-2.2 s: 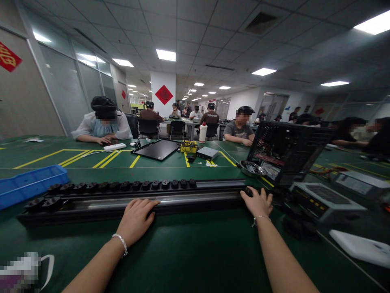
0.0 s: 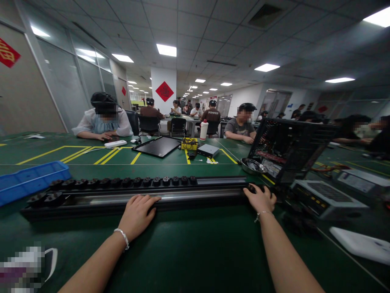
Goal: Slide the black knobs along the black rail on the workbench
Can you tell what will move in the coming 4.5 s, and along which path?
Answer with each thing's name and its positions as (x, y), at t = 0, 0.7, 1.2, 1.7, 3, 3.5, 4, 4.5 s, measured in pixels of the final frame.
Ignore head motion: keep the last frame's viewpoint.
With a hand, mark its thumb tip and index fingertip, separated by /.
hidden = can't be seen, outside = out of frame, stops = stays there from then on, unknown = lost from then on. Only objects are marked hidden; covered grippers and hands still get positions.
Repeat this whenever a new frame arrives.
round black knob: (252, 189) (253, 189) (254, 188) (256, 188) (259, 189) stops
right hand: (245, 187)/(251, 186) (246, 188)/(251, 185) (248, 188)/(252, 186) (250, 187)/(254, 185) (252, 188)/(257, 186) (253, 188)/(258, 186) stops

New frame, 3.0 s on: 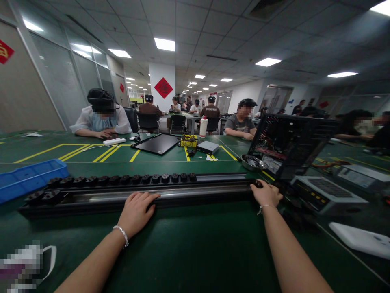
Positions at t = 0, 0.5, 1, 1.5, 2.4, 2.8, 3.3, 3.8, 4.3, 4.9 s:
right hand: (252, 184)/(257, 182) (253, 184)/(258, 182) (254, 183)/(259, 182) (255, 184)/(260, 182) (257, 183)/(263, 182) stops

